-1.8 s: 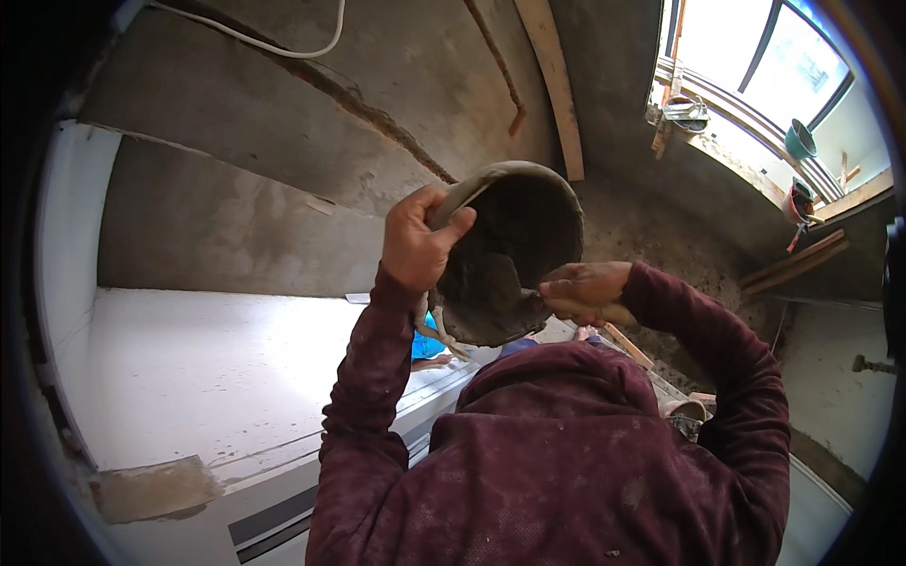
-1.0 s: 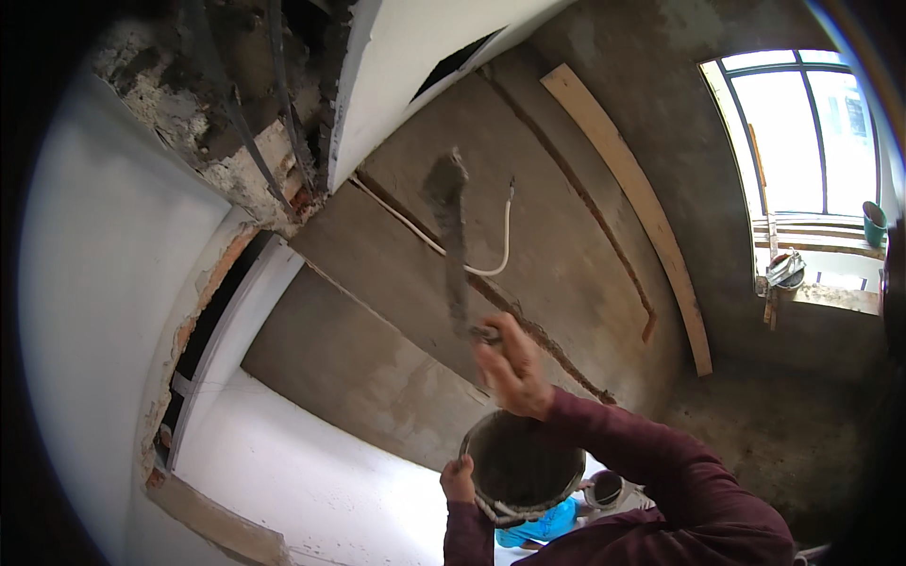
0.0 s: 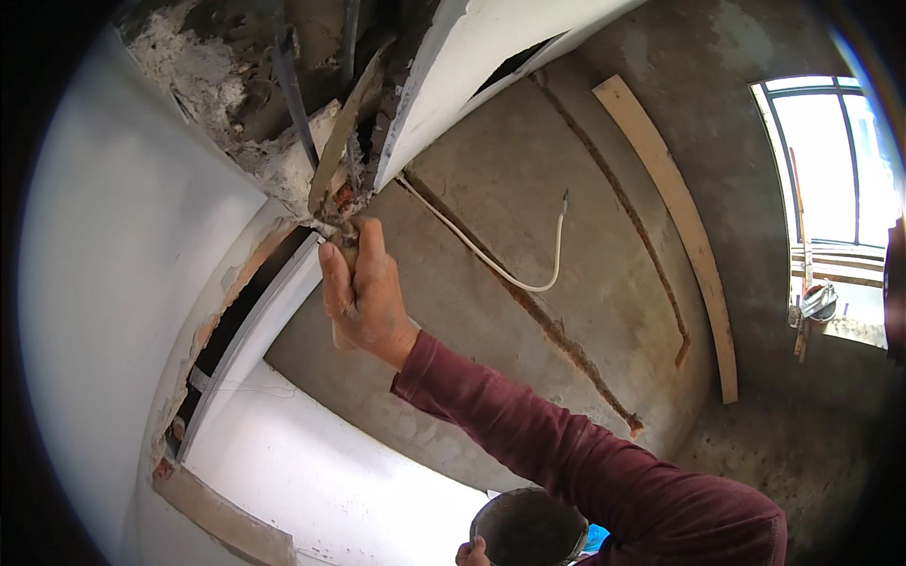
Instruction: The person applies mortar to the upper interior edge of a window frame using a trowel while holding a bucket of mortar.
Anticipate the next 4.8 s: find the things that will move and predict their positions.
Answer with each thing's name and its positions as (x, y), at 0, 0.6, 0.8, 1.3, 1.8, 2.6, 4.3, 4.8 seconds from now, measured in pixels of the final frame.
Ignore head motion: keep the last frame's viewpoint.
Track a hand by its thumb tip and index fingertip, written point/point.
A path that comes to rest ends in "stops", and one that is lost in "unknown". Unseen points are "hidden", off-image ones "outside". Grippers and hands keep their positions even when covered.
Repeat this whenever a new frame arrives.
gray mortar bucket: (529, 529) (508, 467) (545, 367) (563, 285) (533, 261) (574, 261) (609, 232) (651, 324)
wooden-handled trowel: (335, 146) (332, 168) (341, 176) (357, 163) (432, 380) (443, 41) (530, 46) outside
left hand: (481, 533)/(482, 543) (466, 442)/(474, 448) (459, 379)/(476, 374) (438, 274)/(465, 264) (406, 247)/(448, 243) (456, 213)/(487, 219) (457, 164)/(500, 177) (548, 275)/(563, 293)
right hand: (324, 254)/(341, 239) (355, 294)/(366, 271) (385, 305)/(389, 279) (434, 328)/(433, 300) (581, 423)/(600, 395) (589, 87)/(615, 62) (685, 113)/(679, 58) (773, 154)/(778, 108)

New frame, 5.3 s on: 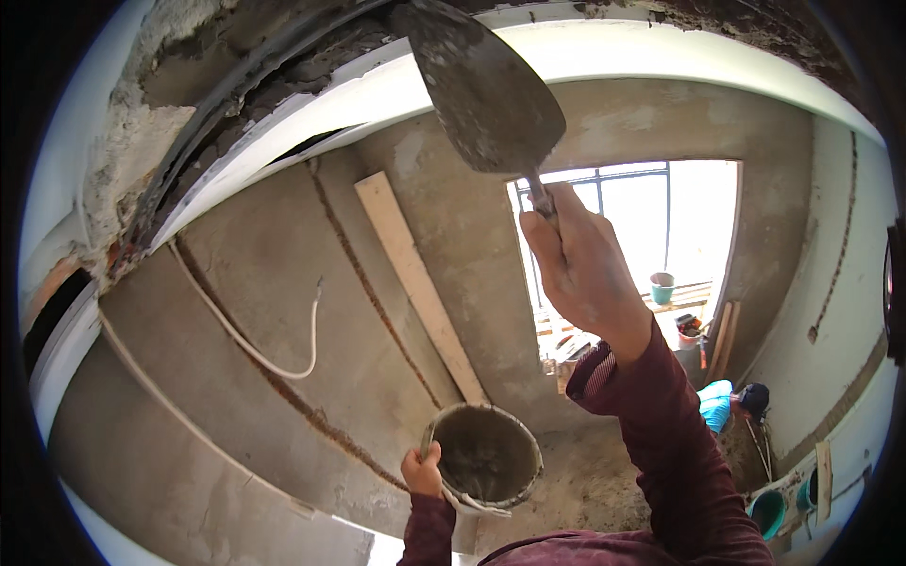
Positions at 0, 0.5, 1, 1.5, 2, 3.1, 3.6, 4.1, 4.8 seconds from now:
gray mortar bucket: (481, 457) (484, 487) (501, 476) (487, 471) (494, 471) (496, 445) (561, 410) (626, 414) (623, 429)
wooden-handled trowel: (493, 102) (549, 117) (569, 455) (556, 469) (534, 465) (512, 489) (644, 396) hidden hidden
left hand: (436, 443)/(433, 455) (458, 495)/(439, 483) (467, 487)/(462, 487) (472, 450)/(463, 457) (493, 444)/(481, 448) (467, 421)/(459, 434) (532, 386)/(521, 386) (600, 372)/(598, 369) (602, 385)/(599, 381)
right hand: (530, 221)/(543, 209) (584, 242)/(570, 243) (578, 509)/(586, 495) (592, 490)/(594, 476) (563, 458)/(563, 451) (555, 505)/(551, 488) (670, 479)/(690, 445) unknown

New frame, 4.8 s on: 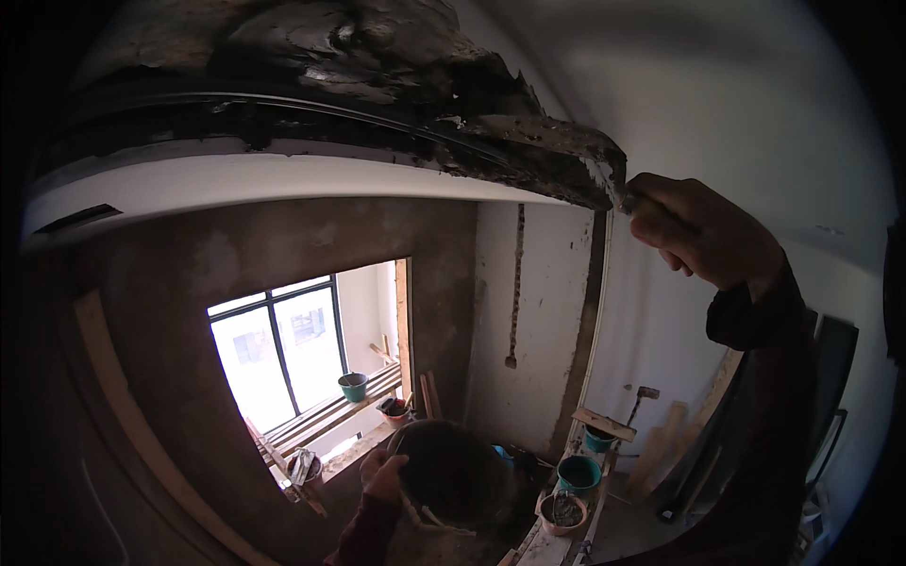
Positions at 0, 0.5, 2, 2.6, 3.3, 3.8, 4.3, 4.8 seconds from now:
gray mortar bucket: (447, 477) (451, 486) (404, 336) (396, 320) (307, 349) (318, 336) (353, 315) (401, 313)
wooden-handled trowel: (559, 141) (532, 134) (521, 140) (571, 165) (367, 210) (385, 173) (472, 188) (612, 186)
left hand: (404, 459)/(398, 459) (412, 472)/(403, 473) (312, 299)/(331, 299) (310, 258)/(332, 260) (199, 277)/(223, 278) (212, 268)/(237, 262) (260, 217)/(275, 220) (310, 224)/(327, 225)
right hand: (636, 223)/(634, 225) (611, 205)/(618, 212) (570, 231)/(567, 209) (612, 285)/(597, 259) (439, 297)/(442, 268) (452, 256)/(456, 224) (518, 275)/(518, 242) (641, 279)/(636, 237)

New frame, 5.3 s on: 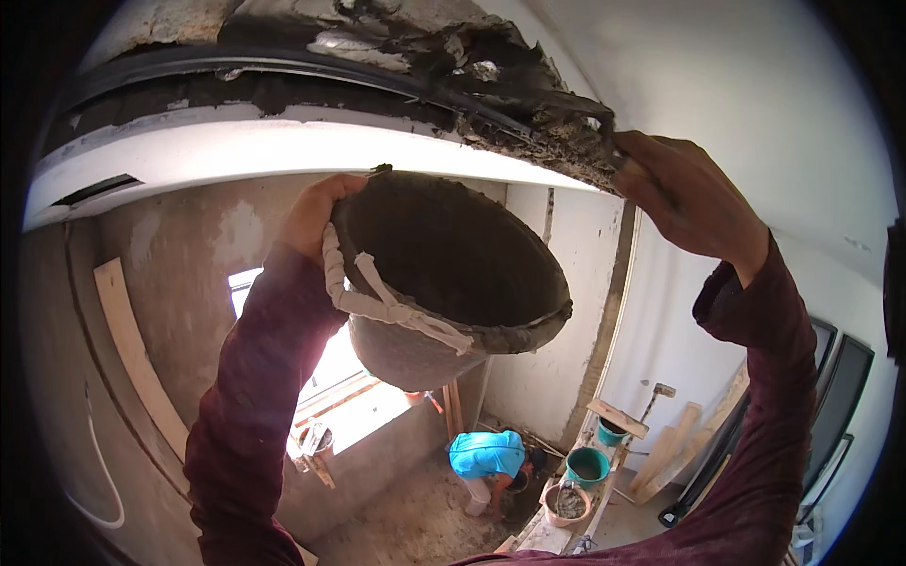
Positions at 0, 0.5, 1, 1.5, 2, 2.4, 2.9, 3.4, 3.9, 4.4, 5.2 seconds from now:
gray mortar bucket: (446, 276) (446, 259) (488, 249) (494, 251) (467, 286) (418, 372) (356, 554) outside outside (401, 525) (410, 516)
wooden-handled trowel: (559, 109) (568, 65) (617, 78) (598, 82) (574, 47) (559, 306) (430, 489) (382, 535) (409, 515) (404, 497) (425, 540)
left hand: (369, 220)/(370, 193) (366, 191)/(380, 168) (388, 142)/(413, 147) (409, 153)/(429, 154) (386, 191)/(401, 193) (346, 323)/(358, 322) (323, 552)/(317, 561) outside outside (346, 507)/(350, 530) (372, 498)/(370, 512)
right hand: (627, 175)/(621, 149) (652, 130)/(650, 118) (701, 173)/(692, 156) (669, 147)/(666, 131) (681, 100)/(699, 124) (635, 375)/(636, 352) (470, 518)/(468, 514) (444, 544)/(434, 539) (451, 505)/(443, 499) (428, 471)/(427, 466) (445, 527)/(439, 519)

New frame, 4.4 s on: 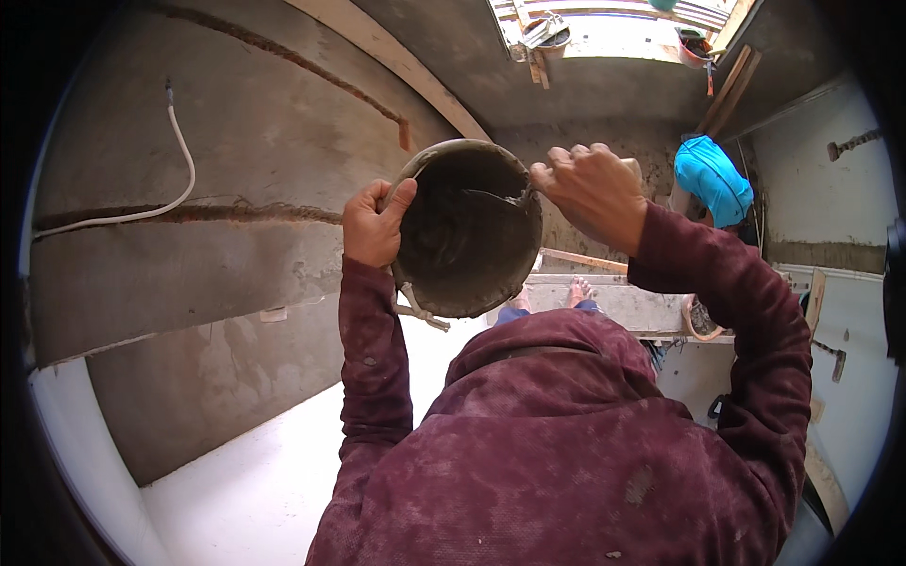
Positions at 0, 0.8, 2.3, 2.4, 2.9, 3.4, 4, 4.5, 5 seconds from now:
gray mortar bucket: (464, 229) (484, 224) (486, 177) (482, 182) (482, 190) (462, 190) (531, 175) (554, 122) outside
wooden-handled trowel: (498, 197) (506, 244) (501, 209) (494, 211) (491, 217) (485, 189) hidden hidden hidden
left hand: (409, 181)/(403, 207) (455, 178)/(444, 193) (445, 151)/(438, 156) (439, 154)/(432, 159) (453, 167)/(436, 179) (373, 185)/(392, 186) (498, 164)/(494, 163) (495, 96)/(497, 92) outside
right hand: (558, 184)/(562, 176) (537, 248)/(542, 234) (575, 203)/(577, 179) (574, 218)/(579, 184) (550, 227)/(548, 216) (573, 234)/(576, 214) (817, 425)/(855, 420) unknown

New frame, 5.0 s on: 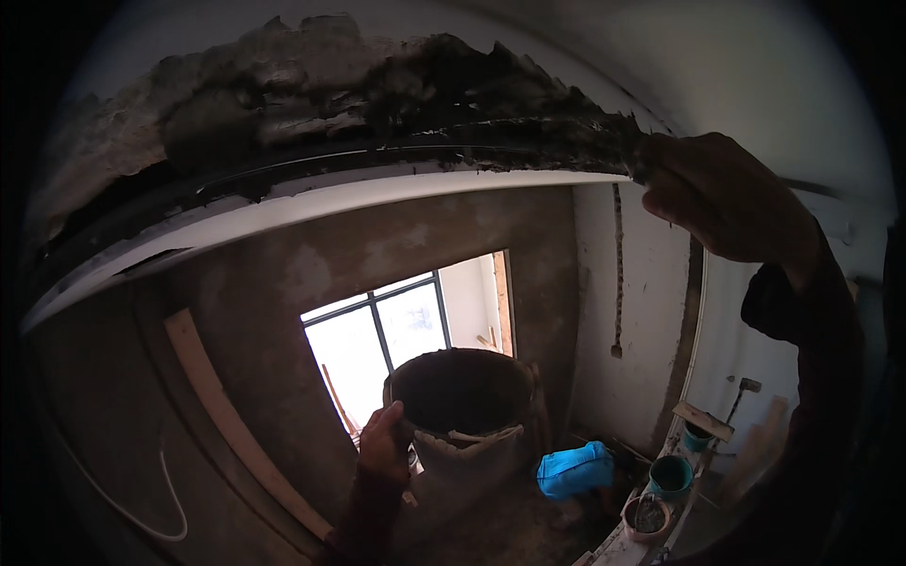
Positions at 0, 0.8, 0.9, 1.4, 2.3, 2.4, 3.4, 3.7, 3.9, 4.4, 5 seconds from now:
gray mortar bucket: (460, 417) (441, 311) (444, 308) (462, 283) (494, 286) (491, 290) (499, 318) (511, 351) (503, 409) (421, 563) outside
wooden-handled trowel: (595, 141) (545, 89) (539, 91) (561, 98) (573, 143) (548, 140) (604, 121) (607, 85) (654, 129) (545, 398) (456, 525)
left hand: (408, 415)/(411, 413) (339, 259)/(352, 257) (338, 254)/(352, 252) (355, 214)/(375, 210) (383, 205)/(407, 203) (386, 207)/(409, 207) (402, 234)/(416, 234) (424, 289)/(436, 288) (434, 384)/(441, 380) outside outside
right hand: (654, 208)/(648, 177) (618, 125)/(647, 125) (622, 120)/(658, 129) (642, 145)/(670, 150) (646, 211)/(657, 189) (618, 203)/(631, 186) (691, 199)/(700, 183) (695, 143)/(701, 150) (727, 202)/(736, 211) (568, 503)/(569, 495) (503, 545)/(500, 542)

